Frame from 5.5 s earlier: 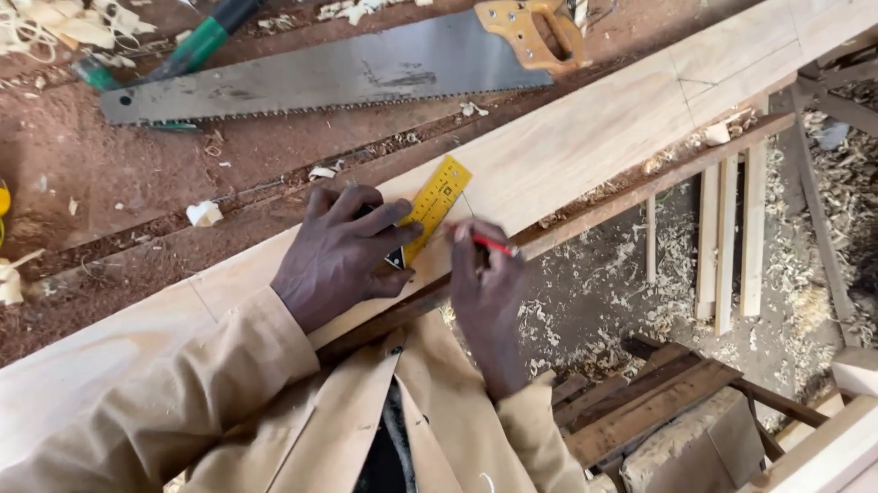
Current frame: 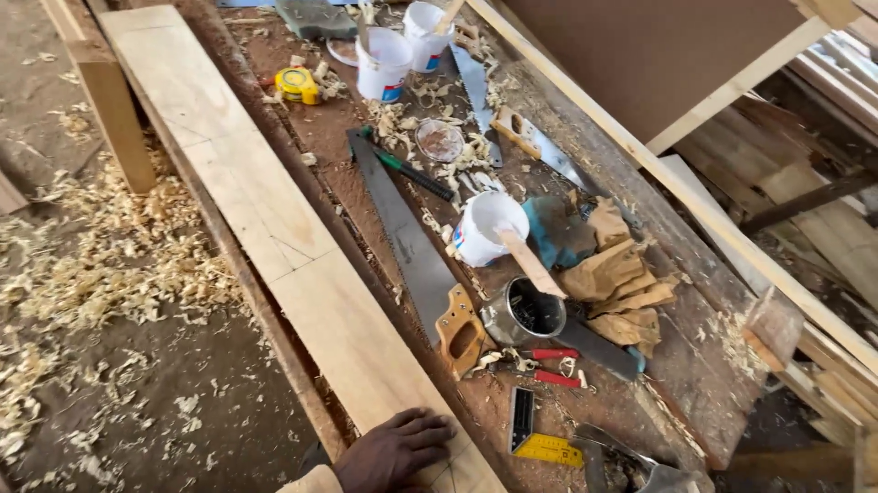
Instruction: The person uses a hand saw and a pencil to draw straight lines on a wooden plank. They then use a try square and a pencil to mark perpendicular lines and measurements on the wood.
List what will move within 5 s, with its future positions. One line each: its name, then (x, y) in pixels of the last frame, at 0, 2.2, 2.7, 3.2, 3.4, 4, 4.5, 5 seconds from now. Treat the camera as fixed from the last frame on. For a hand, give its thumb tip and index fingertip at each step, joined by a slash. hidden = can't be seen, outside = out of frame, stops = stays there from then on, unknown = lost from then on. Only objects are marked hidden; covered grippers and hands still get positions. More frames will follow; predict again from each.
large hand saw with wooden handle: (416, 257) (405, 415) (399, 415) (395, 413) (399, 409) (397, 406) (400, 405) (398, 417)
left hand: (439, 491)/(450, 458) (336, 303)/(314, 275) (315, 296)/(324, 271) (324, 289)/(323, 272) stops

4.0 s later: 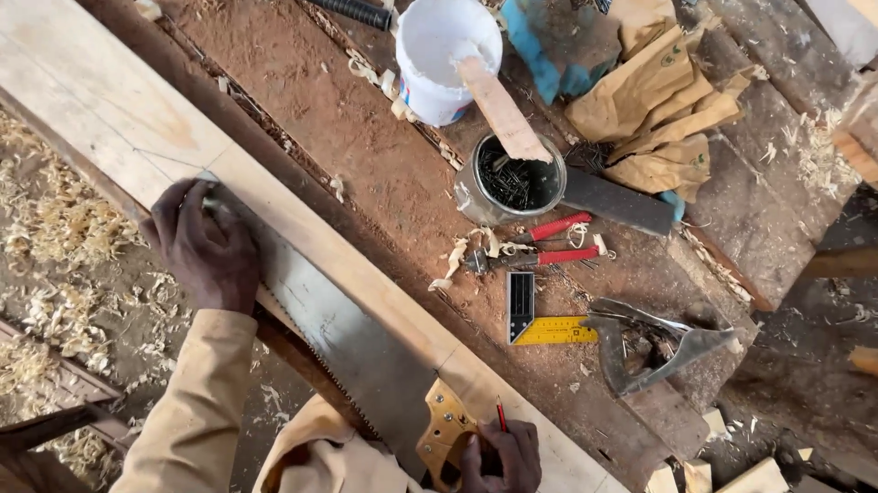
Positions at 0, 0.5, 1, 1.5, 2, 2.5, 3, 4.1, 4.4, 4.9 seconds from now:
left hand: (216, 207)/(212, 183) (220, 205)/(207, 184) (211, 208)/(210, 186) (213, 204)/(197, 179) (232, 205)/(212, 185) (221, 216)/(213, 188) (219, 210)/(216, 189) (346, 321)/(246, 215) stops
right hand: (478, 430)/(479, 424) (478, 430)/(480, 418) (483, 427)/(486, 421) (484, 431)/(492, 412) (484, 429)/(489, 416) (482, 432)/(486, 420) (481, 434)/(485, 421) (480, 429)/(481, 422) (482, 428)/(489, 416) (478, 427)/(499, 403)

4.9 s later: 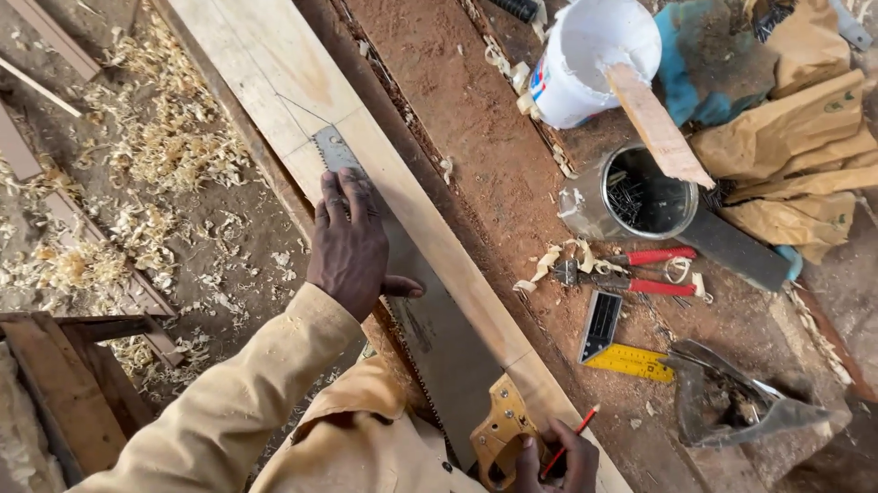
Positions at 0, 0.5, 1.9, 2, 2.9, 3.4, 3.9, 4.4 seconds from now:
red pencil: (571, 440) (582, 405) (475, 294) (462, 272) (361, 131) (353, 126) (350, 124) (370, 144)
large hand saw with wooden handle: (431, 315) (423, 318) (427, 314) (427, 317) (421, 331) (414, 331) (405, 328) (419, 324)
left hand: (422, 301)/(358, 178) (420, 300)/(353, 184) (425, 298)/(360, 238) (424, 298)/(361, 204) (424, 303)/(349, 215) (405, 279)/(346, 234) (355, 256)/(339, 240) (420, 302)/(355, 194)
right hand: (529, 437)/(553, 419) (576, 400)/(558, 378) (466, 295)/(465, 297) (454, 274)/(453, 272) (353, 123)/(350, 136) (348, 121)/(340, 123) (346, 119)/(338, 122) (364, 136)/(356, 141)

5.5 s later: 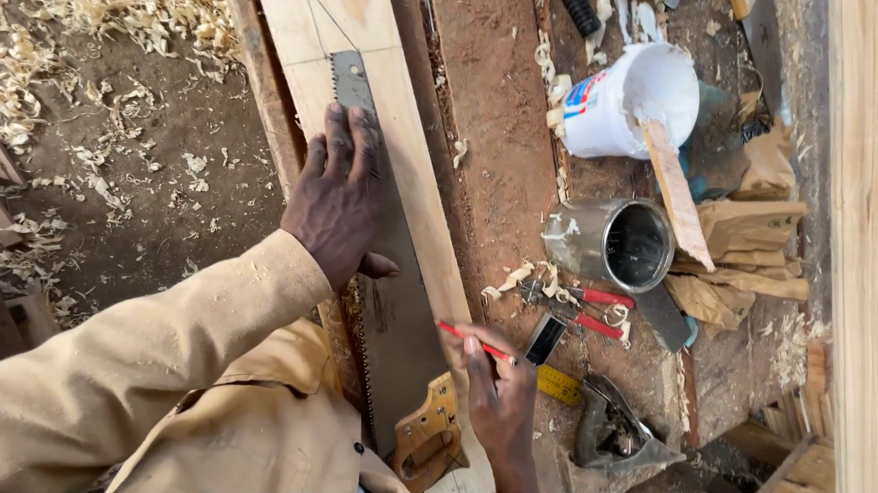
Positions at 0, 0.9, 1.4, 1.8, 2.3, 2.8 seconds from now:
red pencil: (477, 344) (477, 333) (455, 199) (411, 85) (406, 93) (489, 348)
left hand: (393, 284)/(365, 135) (395, 282)/(370, 140) (397, 279)/(380, 127) (406, 289)/(366, 147) (399, 284)/(370, 148) (388, 283)/(384, 130)
right hand: (471, 344)/(455, 331) (478, 336)/(459, 331) (454, 196)/(434, 204) (410, 75)/(392, 75) (400, 82)/(385, 70) (486, 348)/(465, 341)

